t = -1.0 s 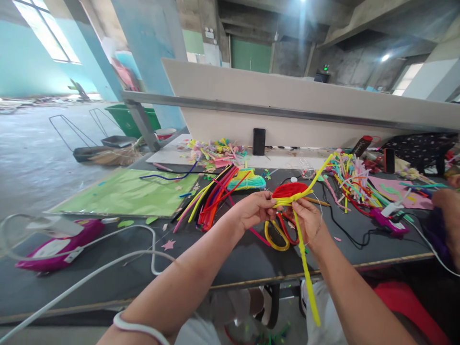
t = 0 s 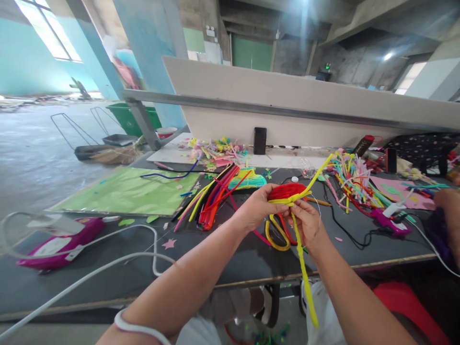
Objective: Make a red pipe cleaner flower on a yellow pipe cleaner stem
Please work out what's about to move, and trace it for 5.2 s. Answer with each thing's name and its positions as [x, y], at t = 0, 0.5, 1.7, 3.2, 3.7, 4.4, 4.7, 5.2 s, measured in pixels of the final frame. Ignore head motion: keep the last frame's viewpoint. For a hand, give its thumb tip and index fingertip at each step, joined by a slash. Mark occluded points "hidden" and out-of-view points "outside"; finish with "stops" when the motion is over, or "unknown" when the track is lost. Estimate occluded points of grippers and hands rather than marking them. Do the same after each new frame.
red pipe cleaner flower with yellow stem: [289, 198] [288, 199] [297, 197] [300, 196] [300, 195] [301, 194] [301, 193] [309, 197]
left hand: [291, 209]/[288, 194] [292, 206]/[287, 197] [284, 198]/[281, 208] [281, 198]/[280, 204] [280, 196]/[279, 202] [279, 191]/[285, 201] [292, 211]/[292, 209] [286, 185]/[283, 173]
right hand: [290, 206]/[288, 206] [287, 206]/[286, 210] [297, 203]/[297, 207] [301, 203]/[301, 206] [299, 202]/[299, 204] [302, 200]/[301, 201] [302, 200]/[300, 199] [310, 205]/[309, 202]

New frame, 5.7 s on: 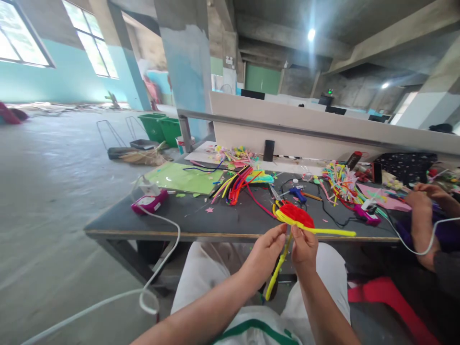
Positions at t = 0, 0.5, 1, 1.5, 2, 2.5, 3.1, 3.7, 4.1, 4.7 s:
red pipe cleaner flower with yellow stem: [295, 219] [276, 231] [280, 249] [284, 251] [286, 250] [285, 251] [286, 252] [275, 223] [276, 220] [278, 219]
left hand: [289, 236]/[293, 230] [273, 229]/[274, 238] [273, 248]/[272, 255] [277, 248]/[273, 255] [273, 240]/[277, 241] [278, 239]/[275, 244] [271, 237]/[272, 237] [269, 222]/[269, 226] [271, 221]/[271, 226] [263, 220]/[259, 224]
right hand: [293, 228]/[291, 226] [273, 243]/[274, 232] [281, 229]/[273, 226] [281, 228]/[277, 230] [283, 227]/[278, 227] [284, 228]/[280, 223] [278, 233]/[277, 233] [285, 212]/[278, 212] [273, 230]/[270, 223] [276, 225]/[276, 231]

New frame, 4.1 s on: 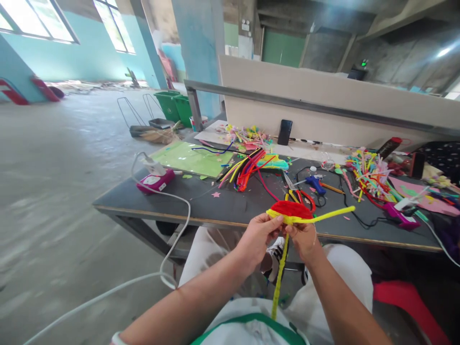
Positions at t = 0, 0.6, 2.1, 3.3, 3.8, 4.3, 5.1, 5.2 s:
left hand: [284, 217]/[283, 222] [274, 215]/[270, 218] [275, 216]/[274, 218] [273, 216]/[271, 226] [274, 212]/[270, 224] [282, 216]/[277, 219] [273, 214]/[272, 219] [269, 212]/[268, 220]
right hand: [285, 227]/[282, 218] [289, 222]/[289, 229] [285, 226]/[284, 233] [288, 227]/[282, 236] [288, 227]/[279, 232] [286, 225]/[282, 235] [290, 224]/[281, 225] [290, 224]/[280, 227]

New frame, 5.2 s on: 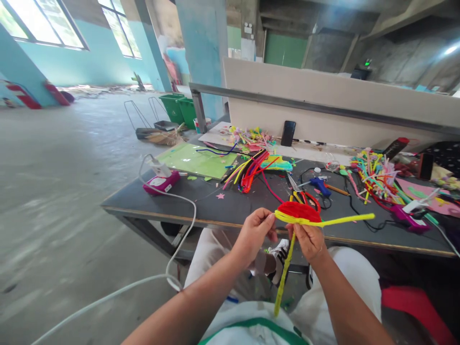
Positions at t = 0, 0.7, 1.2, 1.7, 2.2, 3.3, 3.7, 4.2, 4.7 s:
red pipe cleaner flower with yellow stem: [297, 217] [287, 220] [282, 218] [281, 217] [281, 218] [281, 218] [281, 218] [280, 218] [273, 212]
left hand: [275, 214]/[274, 222] [288, 230]/[287, 228] [282, 224]/[278, 226] [282, 223]/[280, 223] [283, 225]/[282, 225] [284, 230]/[285, 225] [282, 226]/[282, 225] [282, 226]/[282, 223] [275, 219]/[273, 221]
right hand: [296, 227]/[286, 230] [287, 230]/[287, 245] [287, 229]/[286, 240] [285, 225]/[287, 213] [292, 223]/[294, 214] [288, 225]/[288, 226] [290, 225]/[291, 226] [293, 222]/[294, 225] [279, 233]/[275, 232]

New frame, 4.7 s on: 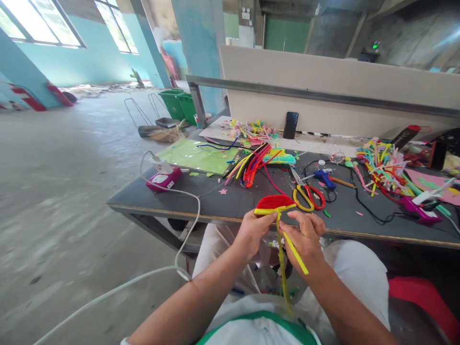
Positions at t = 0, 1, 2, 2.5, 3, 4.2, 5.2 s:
red pipe cleaner flower with yellow stem: [276, 207] [279, 209] [287, 219] [287, 220] [283, 215] [284, 212] [293, 219]
left hand: [278, 214]/[277, 216] [280, 217]/[278, 219] [288, 226]/[288, 224] [288, 227]/[288, 226] [285, 222]/[284, 223] [286, 221]/[285, 219] [289, 228]/[293, 218]
right hand: [283, 228]/[279, 227] [310, 217]/[304, 211] [289, 231]/[286, 226] [300, 225]/[301, 221] [309, 220]/[303, 213] [304, 215]/[302, 211] [293, 232]/[291, 230]

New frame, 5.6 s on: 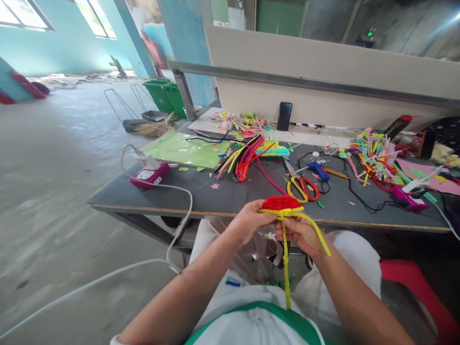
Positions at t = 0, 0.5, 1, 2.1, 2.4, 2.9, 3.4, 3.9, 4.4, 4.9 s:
left hand: [280, 218]/[280, 209] [275, 214]/[273, 210] [279, 214]/[280, 221] [285, 219]/[278, 208] [288, 215]/[285, 215] [286, 210]/[282, 212] [286, 209]/[284, 210] [286, 209]/[282, 212] [285, 209]/[281, 211] [287, 212]/[281, 216]
right hand: [284, 221]/[279, 218] [289, 213]/[285, 213] [285, 217]/[280, 216] [286, 217]/[283, 218] [287, 218]/[283, 217] [286, 217]/[283, 208] [288, 216]/[287, 208] [287, 220]/[287, 215] [291, 212]/[286, 209] [289, 216]/[281, 211]

